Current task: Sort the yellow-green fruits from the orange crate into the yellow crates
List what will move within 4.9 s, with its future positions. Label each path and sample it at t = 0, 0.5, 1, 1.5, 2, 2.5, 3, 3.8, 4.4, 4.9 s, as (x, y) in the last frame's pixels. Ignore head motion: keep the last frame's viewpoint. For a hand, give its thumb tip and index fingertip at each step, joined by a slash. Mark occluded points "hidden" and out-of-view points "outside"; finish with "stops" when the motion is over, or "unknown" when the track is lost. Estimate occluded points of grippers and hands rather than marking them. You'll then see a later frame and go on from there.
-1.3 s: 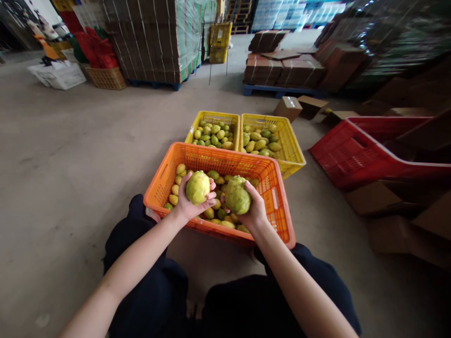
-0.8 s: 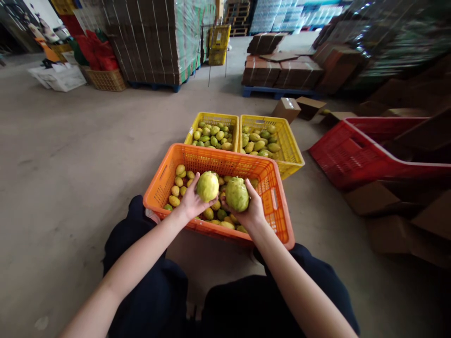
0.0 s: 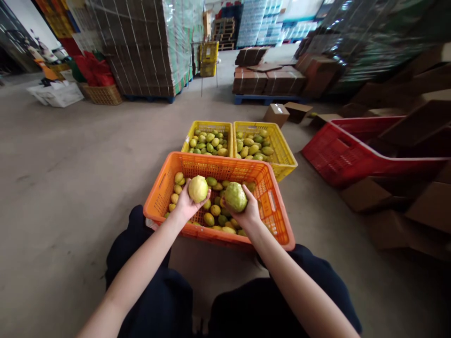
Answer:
pale yellow-green citron: (198, 189) (194, 188) (192, 187) (191, 185) (187, 188) (191, 191) (192, 191) (192, 192) (195, 191) (197, 188)
large bumpy green citron: (235, 197) (234, 196) (228, 192) (223, 192) (226, 194) (224, 193) (228, 194) stops
left hand: (191, 180)/(201, 178) (188, 176)/(198, 177) (186, 176)/(194, 176) (188, 180)/(193, 170) (183, 176)/(190, 176) (187, 181)/(193, 176) (189, 186)/(193, 177) (188, 182)/(194, 177) (190, 183)/(199, 177) (192, 178)/(197, 174)
right hand: (241, 187)/(234, 185) (240, 186)/(233, 185) (235, 183)/(231, 183) (229, 184)/(224, 180) (230, 183)/(222, 182) (229, 181)/(223, 182) (232, 186)/(225, 184) (231, 188)/(223, 184) (233, 185)/(226, 185) (232, 187)/(228, 186)

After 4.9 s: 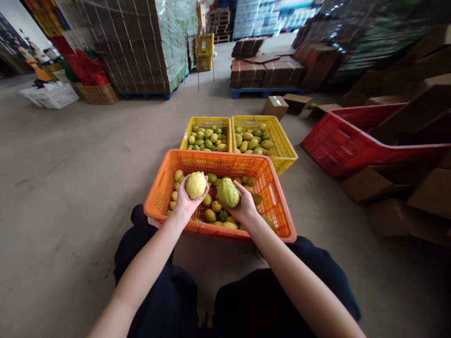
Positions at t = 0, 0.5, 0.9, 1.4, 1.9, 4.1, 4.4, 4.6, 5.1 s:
pale yellow-green citron: (196, 185) (195, 184) (200, 185) (204, 195) (203, 187) hidden hidden hidden hidden
left hand: (191, 175)/(196, 171) (188, 174)/(196, 169) (193, 174)/(200, 167) (202, 178)/(206, 184) (198, 178)/(205, 172) (188, 204)/(185, 202) (192, 214)/(189, 212) (198, 221)/(196, 220) (242, 204)/(240, 202)
right hand: (231, 182)/(227, 182) (233, 180)/(225, 182) (239, 177)/(230, 179) (238, 180)/(226, 186) (231, 183)/(225, 184) (258, 160)/(256, 160) (245, 188)/(249, 186) (240, 196)/(246, 192) (263, 189)/(266, 186)

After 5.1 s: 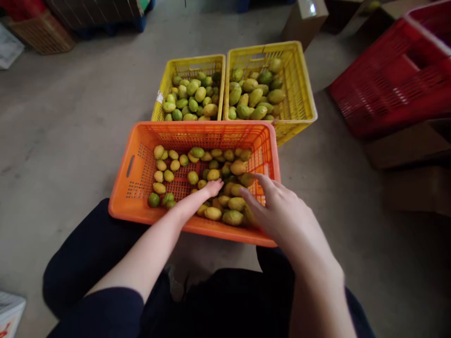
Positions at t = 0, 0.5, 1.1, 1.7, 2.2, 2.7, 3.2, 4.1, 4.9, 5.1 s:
large knobbly green citron: hidden hidden (210, 177) (134, 179) (113, 175) (113, 177) (145, 183) (156, 185) (154, 183) (152, 185)
small ridged yellow-green citron: hidden hidden hidden hidden hidden (201, 178) (191, 178) (179, 189) (195, 186) (192, 190)
left hand: (231, 183)/(229, 179) (222, 183)/(225, 185) (210, 175)/(206, 176) (126, 160)/(140, 161) (104, 162)/(115, 157) (105, 161)/(115, 159) (139, 165)/(150, 166) (146, 164)/(157, 167) (143, 167)/(157, 164) (144, 167)/(153, 166)
right hand: (243, 189)/(250, 179) (260, 190)/(267, 184) (257, 191)/(263, 185) (232, 198)/(238, 193) (202, 188)/(204, 191) (201, 176)/(205, 175) (178, 187)/(189, 162) (171, 184)/(181, 175) (197, 169)/(190, 172) (191, 170)/(189, 173)

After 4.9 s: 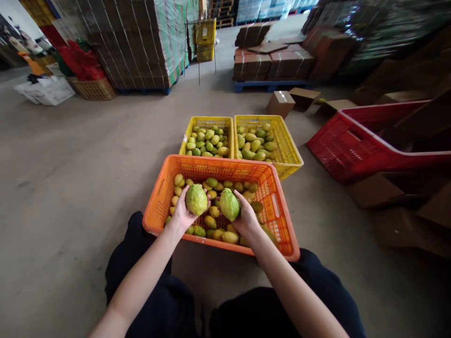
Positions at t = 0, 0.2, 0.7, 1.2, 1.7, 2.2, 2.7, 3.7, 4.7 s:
large knobbly green citron: (196, 199) (196, 201) (195, 200) (198, 199) (216, 201) (225, 202) (241, 200) (230, 190) (236, 198)
small ridged yellow-green citron: (230, 204) (230, 206) (226, 206) (222, 197) (218, 197) (213, 198) (215, 200) (201, 189) (189, 193)
left hand: (190, 186)/(200, 185) (192, 186)/(197, 186) (195, 188)/(195, 187) (193, 184)/(200, 185) (203, 187)/(214, 184) (205, 188)/(209, 179) (221, 205)/(214, 189) (204, 190)/(198, 177) (185, 180)/(193, 181)
right hand: (231, 191)/(227, 192) (229, 191)/(227, 193) (224, 191)/(224, 195) (225, 189)/(222, 185) (216, 201)/(218, 191) (229, 201)/(221, 197) (255, 194)/(231, 190) (220, 198)/(231, 179) (242, 183)/(230, 185)

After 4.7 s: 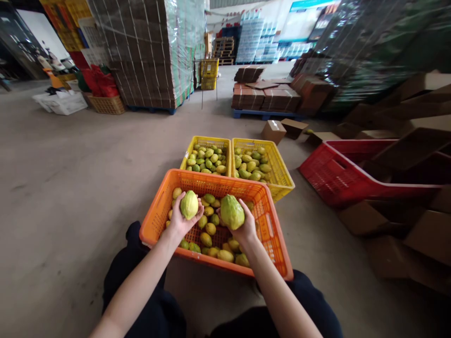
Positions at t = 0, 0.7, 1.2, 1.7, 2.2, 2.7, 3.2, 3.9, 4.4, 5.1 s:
large knobbly green citron: (232, 212) (228, 210) (230, 203) (222, 203) (231, 208) (231, 214) (240, 218) (237, 216) (244, 208) (241, 201)
small ridged yellow-green citron: (189, 205) (193, 204) (195, 200) (197, 199) (191, 200) (185, 203) (181, 204) (186, 202) (197, 205) (187, 187)
left hand: (187, 193)/(194, 193) (186, 195)/(196, 198) (198, 197)/(192, 191) (202, 202)/(195, 192) (188, 192)/(196, 192) (180, 196)/(190, 194) (177, 200)/(187, 194) (181, 197)/(189, 194) (192, 196)/(199, 195) (181, 179)/(191, 178)
right hand: (238, 198)/(227, 200) (233, 199)/(227, 203) (224, 205)/(235, 195) (218, 212)/(226, 196) (236, 200)/(227, 200) (235, 205)/(227, 202) (244, 207)/(235, 207) (243, 206)/(237, 206) (250, 197)/(246, 197) (250, 191)/(244, 190)

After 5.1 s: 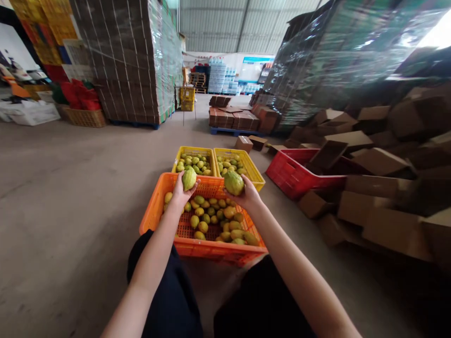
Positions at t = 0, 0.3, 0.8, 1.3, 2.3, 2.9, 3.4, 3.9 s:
large knobbly green citron: (234, 183) (227, 184) (223, 183) (234, 189) (236, 191) (213, 213) (240, 171) (240, 171)
small ridged yellow-green citron: (189, 178) (196, 182) (195, 183) (207, 192) hidden hidden hidden hidden
left hand: (184, 172)/(191, 171) (192, 173)/(199, 173) (190, 176)/(197, 172) (201, 185)/(209, 185) (211, 227)/(206, 222) (200, 214)/(193, 211) (198, 215)/(192, 212) (194, 212)/(189, 209)
right hand: (239, 176)/(234, 176) (233, 177)/(226, 176) (227, 176)/(220, 176) (238, 183)/(234, 182) (239, 185)/(235, 184) (219, 194)/(215, 193) (240, 177)/(240, 178) (226, 209)/(230, 208)

